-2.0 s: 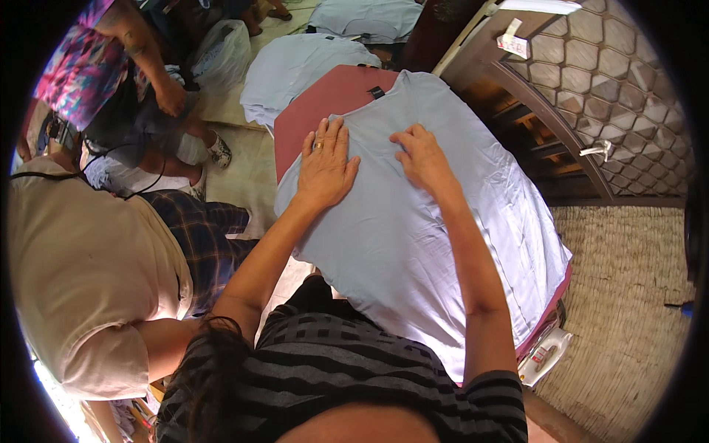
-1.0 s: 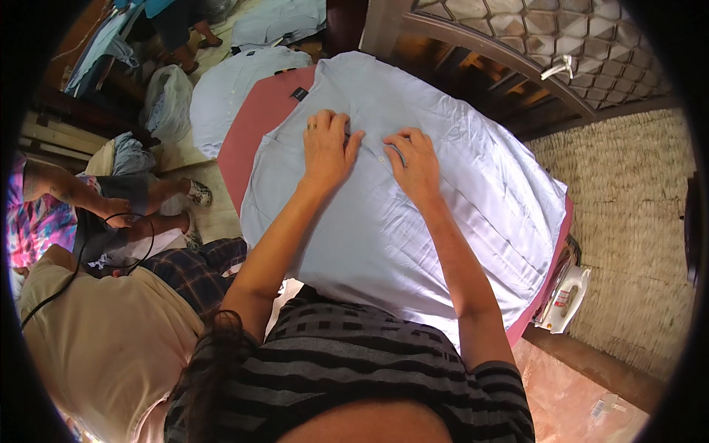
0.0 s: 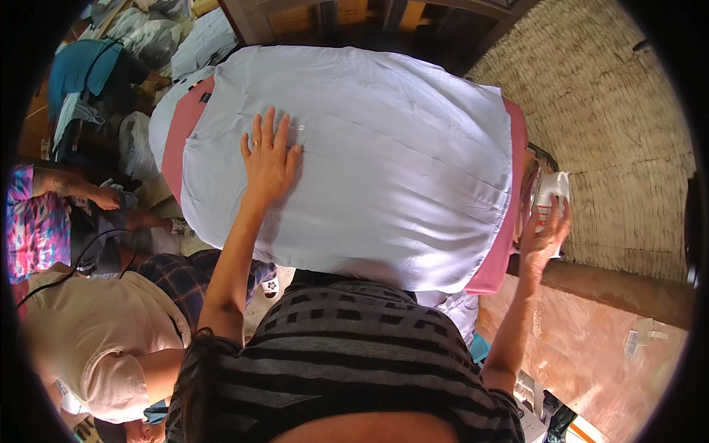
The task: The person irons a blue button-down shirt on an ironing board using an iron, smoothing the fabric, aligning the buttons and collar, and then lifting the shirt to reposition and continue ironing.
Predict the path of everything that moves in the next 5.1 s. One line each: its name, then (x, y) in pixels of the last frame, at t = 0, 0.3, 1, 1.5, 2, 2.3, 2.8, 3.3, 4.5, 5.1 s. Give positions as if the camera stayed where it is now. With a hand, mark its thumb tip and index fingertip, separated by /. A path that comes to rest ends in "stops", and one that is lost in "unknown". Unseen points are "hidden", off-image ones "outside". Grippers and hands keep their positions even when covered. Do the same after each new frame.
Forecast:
light blue buttoned shirt: (349, 166) (349, 166) (349, 166) (339, 156) (331, 160) (329, 162) (329, 160) (324, 158) stops
white clothes iron: (546, 205) (549, 214) (426, 153) (357, 126) (302, 98) (270, 93) (293, 96) (279, 92) (318, 62) (299, 89)
left hand: (303, 148)/(293, 118) (363, 183)/(363, 149) (263, 123)/(248, 110) (254, 97)/(246, 102) (251, 101)/(249, 100) (251, 102)/(249, 98) (253, 95)/(249, 98) (247, 96)/(243, 99) (257, 108)/(260, 97) (257, 108)/(255, 102)
right hand: (532, 210)/(550, 196) (560, 207)/(562, 207) (449, 141)/(463, 141) (385, 129)/(402, 119) (338, 97)/(359, 83) (311, 87)/(329, 72) (332, 94)/(347, 78) (320, 92)/(332, 76) (350, 58)/(367, 53) (340, 106)/(354, 92)

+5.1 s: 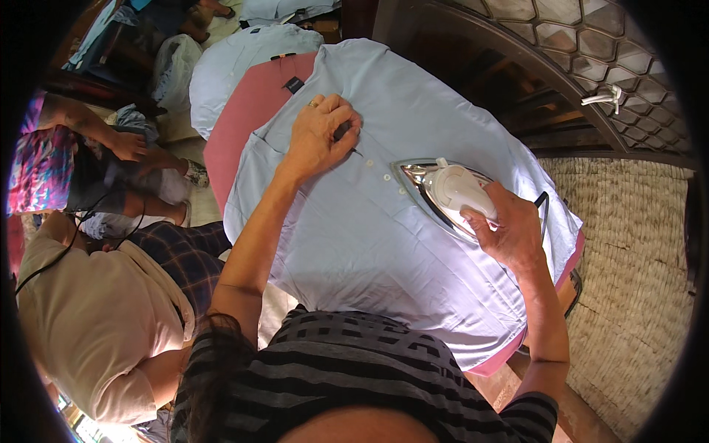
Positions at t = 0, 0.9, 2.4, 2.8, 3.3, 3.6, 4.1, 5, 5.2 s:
white clothes iron: (449, 199) (422, 163) (415, 157) (424, 144) (475, 176) (479, 269) (435, 272) (437, 293) (447, 289)
left hand: (351, 133)/(353, 127) (352, 128)/(351, 124) (345, 118)/(331, 116) (346, 116)/(332, 111) (332, 142)/(310, 128) (326, 132)/(307, 129) (318, 133)/(308, 131) (373, 196)/(385, 186) (371, 208)/(385, 203)
right hand: (463, 210)/(481, 197) (439, 167)/(457, 154) (431, 159)/(450, 144) (437, 129)/(457, 123) (479, 148)/(491, 144) (496, 261)/(497, 258) (447, 263)/(455, 256) (456, 295)/(463, 291) (470, 291)/(474, 293)

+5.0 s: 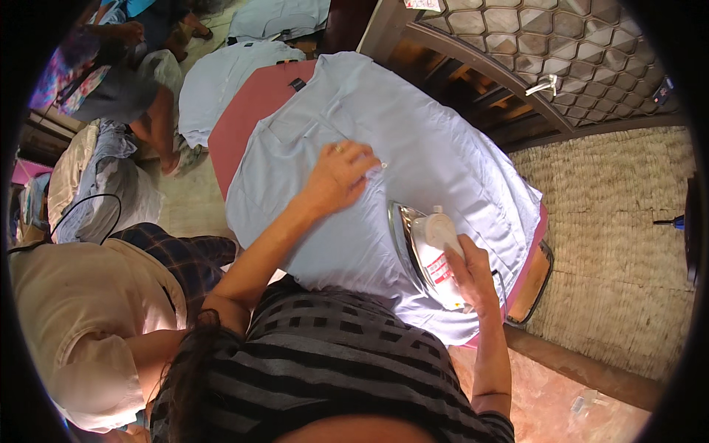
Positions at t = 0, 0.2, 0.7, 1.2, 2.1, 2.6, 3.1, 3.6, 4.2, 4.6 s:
light blue buttoned shirt: (390, 188) (390, 188) (390, 188) (390, 188) (390, 188) (368, 192) (373, 193) (380, 193) (384, 201) (375, 198)
white clothes iron: (429, 255) (438, 245) (401, 239) (406, 236) (398, 221) (402, 226) (374, 198) (360, 192) (372, 213) (418, 233)
left hand: (362, 177)/(373, 166) (359, 190)/(372, 183) (348, 181)/(357, 173) (346, 160)/(347, 146) (337, 153)/(335, 140) (318, 127)/(304, 127) (319, 123)/(306, 122) (318, 124)/(304, 122) (320, 124)/(305, 122) (364, 159)/(368, 130)
right hand: (446, 251)/(450, 250) (459, 240)/(461, 245) (412, 227)/(408, 232) (417, 234)/(424, 232) (407, 211)/(411, 213) (409, 218)/(419, 220) (383, 198)/(395, 197) (364, 196)/(377, 198) (377, 218)/(392, 217) (431, 222)/(432, 230)

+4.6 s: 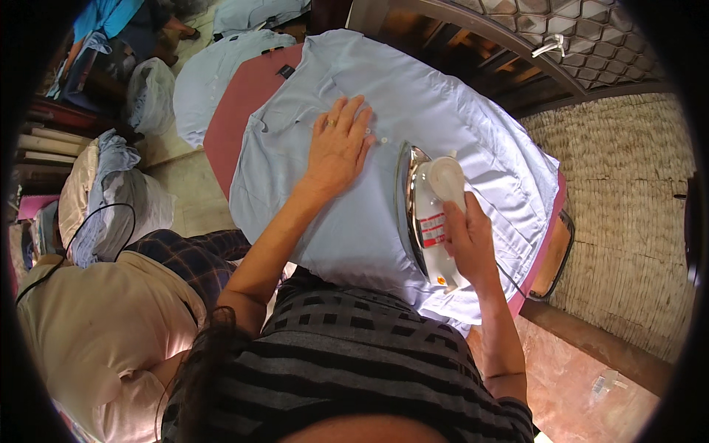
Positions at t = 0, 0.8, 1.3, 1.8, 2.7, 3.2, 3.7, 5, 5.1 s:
light blue buttoned shirt: (393, 172) (393, 172) (393, 172) (393, 172) (393, 172) (393, 172) (386, 189) stops
white clothes iron: (433, 216) (425, 188) (437, 212) (433, 193) (557, 286) (570, 269) stops
left hand: (370, 140)/(371, 110) (358, 140)/(351, 109) (272, 146)/(257, 126) (353, 154)/(343, 120) (490, 215)/(503, 201) (524, 229)/(528, 231) (534, 219)/(539, 221) (545, 226)/(548, 225) (541, 221)/(543, 220)
right hand: (446, 204)/(448, 212) (438, 161)/(437, 174) (441, 184)/(443, 193) (430, 186)/(431, 173) (568, 270)/(560, 277) (552, 278)/(562, 275) (517, 280)/(520, 278) (513, 276)/(517, 272) (511, 274)/(514, 270)

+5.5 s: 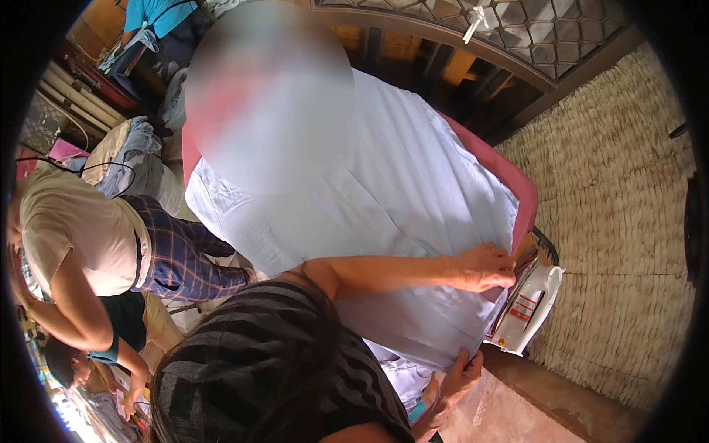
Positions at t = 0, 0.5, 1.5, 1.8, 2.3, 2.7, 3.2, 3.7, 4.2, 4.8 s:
light blue buttoned shirt: (366, 216) (357, 206) (358, 210) (357, 214) (362, 210) (358, 204) (365, 196) (360, 194) (362, 199) (362, 200)
left hand: (499, 285)/(503, 285) (391, 141)/(395, 125) (271, 63)/(269, 66) (225, 138)/(218, 134) (227, 135)/(224, 136) (216, 164)/(211, 159) (208, 179)/(205, 191) (245, 142)/(235, 129) (255, 156)/(233, 133) (281, 159)/(280, 134)
right hand: (466, 351)/(467, 347) (487, 250)/(494, 243) (319, 73)/(315, 62) (294, 73)/(293, 67) (248, 121)/(252, 115) (237, 137)/(239, 133) (233, 130)/(237, 129) (232, 111)/(233, 113) (281, 135)/(285, 130) (295, 109)/(294, 107)

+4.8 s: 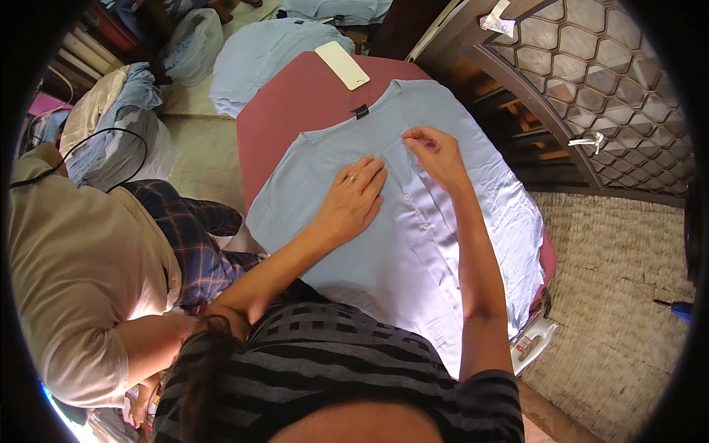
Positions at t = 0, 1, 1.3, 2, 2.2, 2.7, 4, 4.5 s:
white clothes iron: (532, 343) (532, 343) (532, 343) (534, 343) (538, 308) (443, 132) (434, 106) (429, 102)
left hand: (379, 199)/(386, 171) (374, 196)/(394, 169) (368, 185)/(388, 160) (369, 194)/(386, 166) (374, 196)/(393, 167) (379, 201)/(396, 174) stops
right hand: (406, 144)/(402, 138) (473, 238)/(475, 231) (524, 350)/(541, 356) (547, 329)/(544, 328) (547, 287)/(550, 276) (454, 117)/(467, 122) (440, 84)/(455, 96) (434, 81)/(448, 92)

